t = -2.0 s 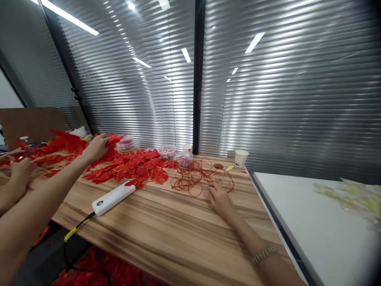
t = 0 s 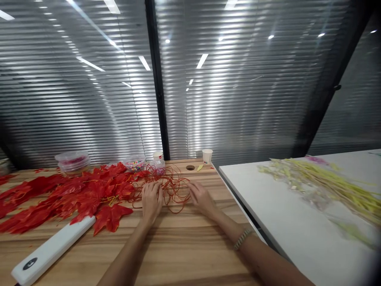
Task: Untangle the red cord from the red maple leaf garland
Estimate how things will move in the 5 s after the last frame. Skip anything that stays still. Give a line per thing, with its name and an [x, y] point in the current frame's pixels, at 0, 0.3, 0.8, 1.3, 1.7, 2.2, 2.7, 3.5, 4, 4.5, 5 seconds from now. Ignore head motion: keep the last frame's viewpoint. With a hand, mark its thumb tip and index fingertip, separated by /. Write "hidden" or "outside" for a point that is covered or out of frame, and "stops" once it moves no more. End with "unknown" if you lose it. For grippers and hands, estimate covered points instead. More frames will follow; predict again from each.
left hand: [161, 188]/[164, 185] [175, 191]/[174, 193] [159, 183]/[163, 189] [157, 183]/[162, 189] [172, 189]/[173, 196] [165, 187]/[168, 190] [155, 185]/[158, 188] [152, 186]/[154, 188] [160, 185]/[162, 189] [185, 199]/[188, 201] [161, 190]/[158, 181]
right hand: [190, 190]/[183, 184] [180, 207]/[174, 193] [191, 192]/[185, 189] [196, 190]/[192, 187] [184, 199]/[184, 195] [188, 196]/[186, 197] [191, 190]/[190, 191] [203, 181]/[201, 183] [198, 185]/[197, 186] [190, 194]/[182, 184] [200, 192]/[193, 185]

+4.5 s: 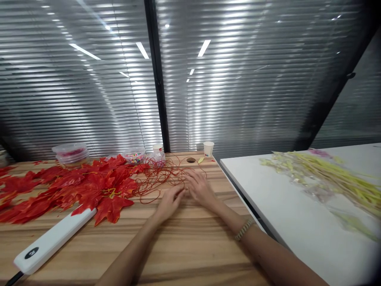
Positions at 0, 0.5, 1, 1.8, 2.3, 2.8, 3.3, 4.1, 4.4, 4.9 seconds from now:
tangled red cord: [167, 176] [171, 173] [174, 177] [177, 178] [181, 176] [182, 175] stops
left hand: [186, 192]/[189, 193] [161, 182]/[158, 174] [183, 195]/[188, 192] [181, 195]/[181, 185] [170, 187]/[170, 181] [169, 185]/[169, 176] [163, 184]/[168, 178] stops
right hand: [191, 186]/[183, 176] [200, 184]/[193, 177] [188, 192]/[178, 182] [183, 195]/[184, 190] [192, 180]/[194, 182] [198, 175]/[197, 177] [199, 174]/[199, 177] [196, 175]/[197, 179] stops

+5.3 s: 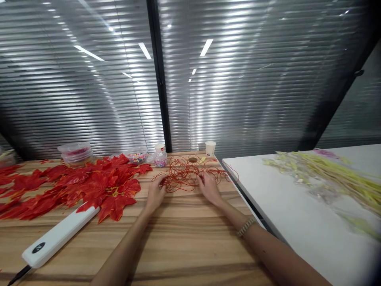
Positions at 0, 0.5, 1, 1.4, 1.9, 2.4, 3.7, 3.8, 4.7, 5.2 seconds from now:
left hand: [163, 186]/[169, 175] [164, 188]/[171, 177] [165, 187]/[172, 178] [165, 187]/[172, 178] [167, 186]/[173, 178] [167, 187]/[174, 179] [169, 189]/[175, 181] [169, 189]/[175, 181] [169, 192]/[176, 182] [169, 193]/[178, 183]

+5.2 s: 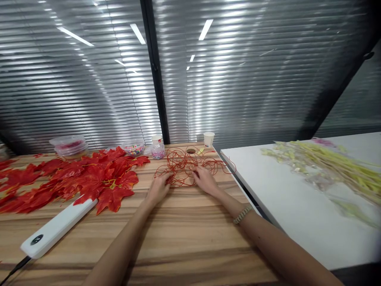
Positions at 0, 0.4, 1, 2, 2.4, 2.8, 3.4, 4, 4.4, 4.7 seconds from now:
left hand: [167, 184]/[175, 174] [168, 184]/[176, 175] [168, 184]/[175, 175] [168, 176]/[171, 170] [166, 170]/[166, 167] [162, 168]/[162, 166] stops

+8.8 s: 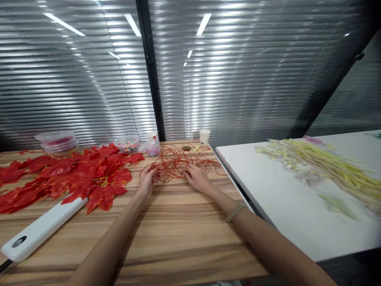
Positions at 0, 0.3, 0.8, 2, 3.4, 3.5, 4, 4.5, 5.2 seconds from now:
left hand: [159, 169]/[159, 164] [156, 168]/[157, 164] [154, 167]/[155, 164] [173, 175]/[169, 164] [170, 172]/[167, 161] [171, 173]/[168, 162] [168, 169]/[166, 163] [163, 166]/[162, 163] [160, 166]/[159, 168]

